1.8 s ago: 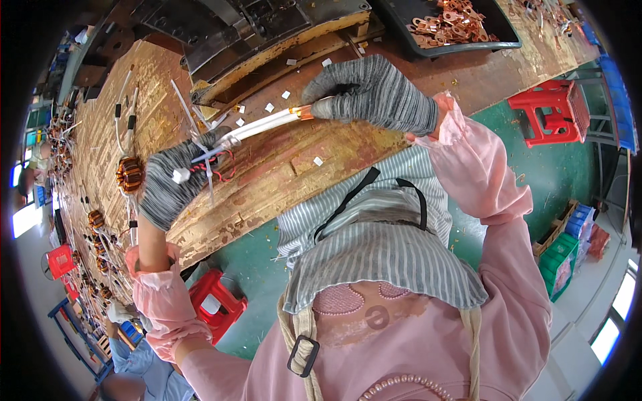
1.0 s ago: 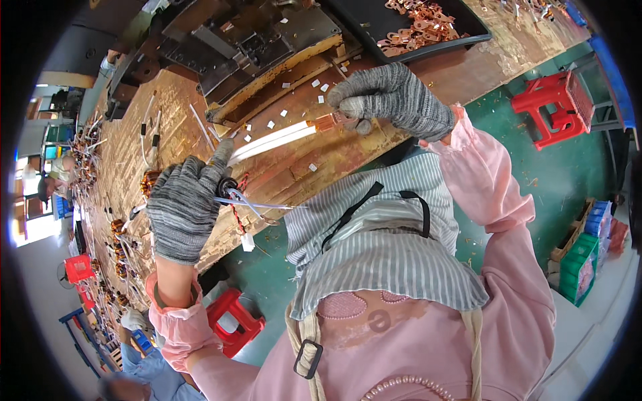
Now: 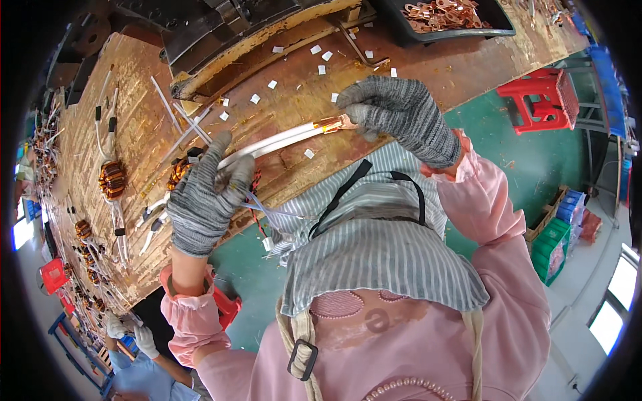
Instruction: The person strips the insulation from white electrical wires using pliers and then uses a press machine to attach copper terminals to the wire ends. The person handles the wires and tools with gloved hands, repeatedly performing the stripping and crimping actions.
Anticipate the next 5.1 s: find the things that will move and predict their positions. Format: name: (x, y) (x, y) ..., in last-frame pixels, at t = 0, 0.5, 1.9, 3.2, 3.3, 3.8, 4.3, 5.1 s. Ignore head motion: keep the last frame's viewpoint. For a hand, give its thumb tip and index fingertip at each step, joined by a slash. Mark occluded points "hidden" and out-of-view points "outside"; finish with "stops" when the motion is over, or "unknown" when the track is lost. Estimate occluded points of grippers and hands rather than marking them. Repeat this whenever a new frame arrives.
copper coil assembly with white wires: (227, 172) (228, 173) (229, 176) (229, 168) (229, 170) (230, 165) (205, 152) (192, 137)
copper ring terminal: (345, 122) (337, 125) (343, 96) stops
blue-handled cutting pliers: hidden hidden hidden hidden hidden hidden (455, 57) (360, 69)
left hand: (245, 175)/(228, 141) (232, 182)/(240, 159) (234, 179)/(238, 156) (240, 184)/(235, 171) (243, 183)/(238, 170) (236, 174)/(234, 162) (208, 159)/(210, 139) (190, 154)/(189, 131)
right hand: (355, 114)/(344, 104) (352, 114)/(342, 104) (338, 139)/(328, 147) outside outside outside (467, 75)/(457, 55) (395, 69)/(386, 25)

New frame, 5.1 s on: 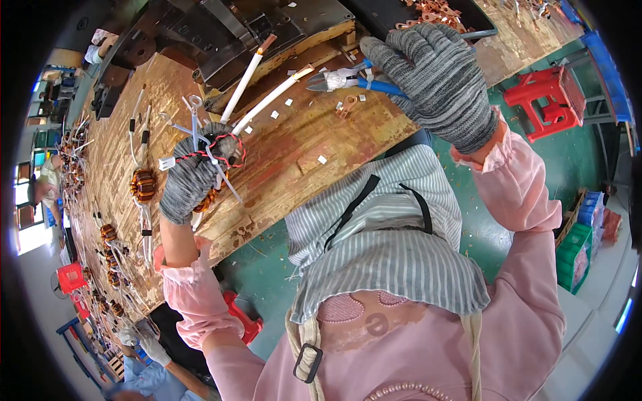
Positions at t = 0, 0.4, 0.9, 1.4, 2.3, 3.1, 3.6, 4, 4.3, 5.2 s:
copper coil assembly with white wires: (221, 145) (224, 149) (267, 185) (261, 185) (256, 197) (251, 198) stops
blue-handled cutting pliers: (353, 80) (354, 97) (398, 123) (398, 127) (379, 148) (369, 166) (365, 169) (381, 154) (383, 155) (366, 171)
left hand: (219, 158)/(218, 140) (233, 157)/(232, 143) (270, 192)/(272, 174) (266, 189)/(268, 171) (267, 200)/(266, 184) (265, 203)/(265, 186) stops
right hand: (382, 78)/(367, 42) (384, 94)/(369, 58) (426, 124)/(402, 84) (423, 128)/(406, 91) (398, 132)/(369, 107) (384, 146)/(349, 133) (381, 144)/(345, 139) (384, 163)/(371, 142) (390, 163)/(375, 138) (378, 150)/(345, 145)

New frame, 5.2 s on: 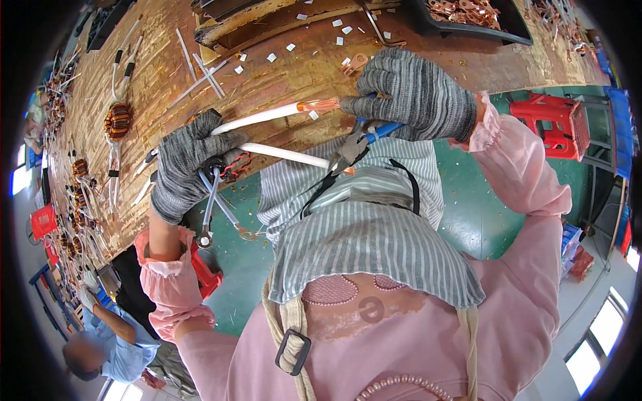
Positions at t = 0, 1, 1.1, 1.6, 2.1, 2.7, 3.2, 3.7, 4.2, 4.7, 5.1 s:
blue-handled cutting pliers: (361, 138) (361, 138) (359, 137) (360, 137) (371, 133) (357, 146) (355, 143) (377, 137) (365, 141) (353, 141) (355, 135)
left hand: (238, 156)/(242, 135) (237, 157)/(240, 136) (235, 157)/(238, 137) (230, 155)/(233, 133) (227, 156)/(233, 136) (222, 154)/(233, 135) (224, 153)/(234, 134) (221, 151)/(232, 133) (220, 154)/(229, 133) (228, 153)/(229, 135) (225, 151)/(227, 133)
right hand: (379, 119)/(344, 105) (379, 127)/(337, 104) (376, 127)/(333, 106) (369, 136)/(344, 110) (373, 137)/(354, 104) (371, 146)/(337, 117) (369, 146)/(340, 120) (375, 151)/(363, 120) (374, 155)/(349, 118) (363, 148)/(332, 115) (358, 145)/(336, 114)

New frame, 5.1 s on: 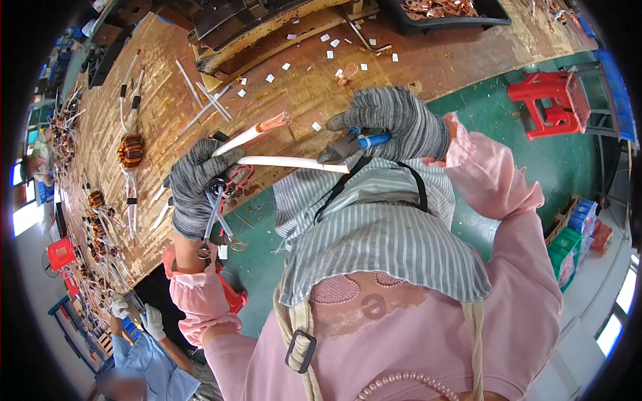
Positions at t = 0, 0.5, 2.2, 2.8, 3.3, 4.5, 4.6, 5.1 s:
copper coil assembly with white wires: (224, 167) (227, 169) (226, 145) (222, 123) (231, 128) (269, 145) (273, 145) (265, 156)
copper ring terminal: (347, 75) (347, 75) (347, 75) (347, 75) (359, 64) (367, 107) (368, 111) (361, 111)
blue-handled cutting pliers: (356, 140) (376, 130) outside hidden hidden hidden hidden hidden
left hand: (238, 169)/(238, 152) (240, 170)/(239, 152) (232, 153)/(229, 113) (221, 130)/(223, 96) (227, 136)/(237, 98) (259, 158)/(281, 122) (260, 156)/(285, 124) (256, 160)/(274, 126)
right hand: (361, 149)/(336, 123) (374, 145)/(360, 111) outside (372, 51)/(357, 39) (363, 72)/(359, 73) (377, 99)/(362, 98) (377, 103)/(365, 100) (370, 108)/(363, 99)

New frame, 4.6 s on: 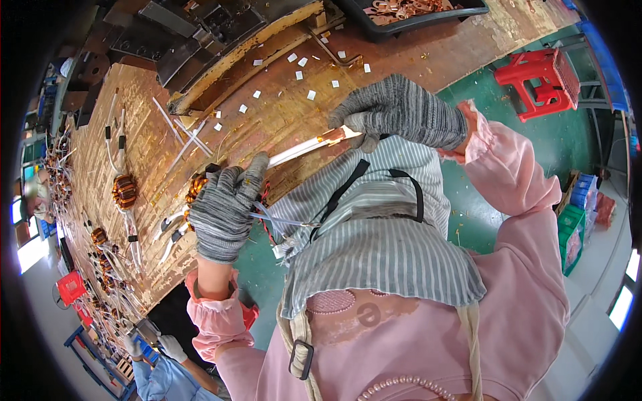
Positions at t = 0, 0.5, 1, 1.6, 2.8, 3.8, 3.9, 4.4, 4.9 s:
copper coil assembly with white wires: (255, 177) (249, 189) (196, 175) (146, 128) (130, 122) (131, 117) (133, 118) (128, 153) (161, 204)
copper ring terminal: (342, 133) (335, 134) (301, 91) (233, 44) (207, 28) (214, 32) (214, 32) (227, 70) hidden
left hand: (245, 189)/(263, 156) (242, 193)/(253, 159) (175, 194)/(186, 144) (137, 144)/(140, 98) (124, 131)/(125, 91) (126, 129)/(128, 89) (125, 128)/(129, 89) (116, 164)/(122, 121) (151, 208)/(151, 169)
right hand: (349, 125)/(338, 122) (343, 131)/(336, 121) (311, 87)/(304, 76) (253, 24)/(240, 26) (213, 13)/(209, 14) outside outside (326, 54)/(322, 42) (274, 160)/(275, 155)

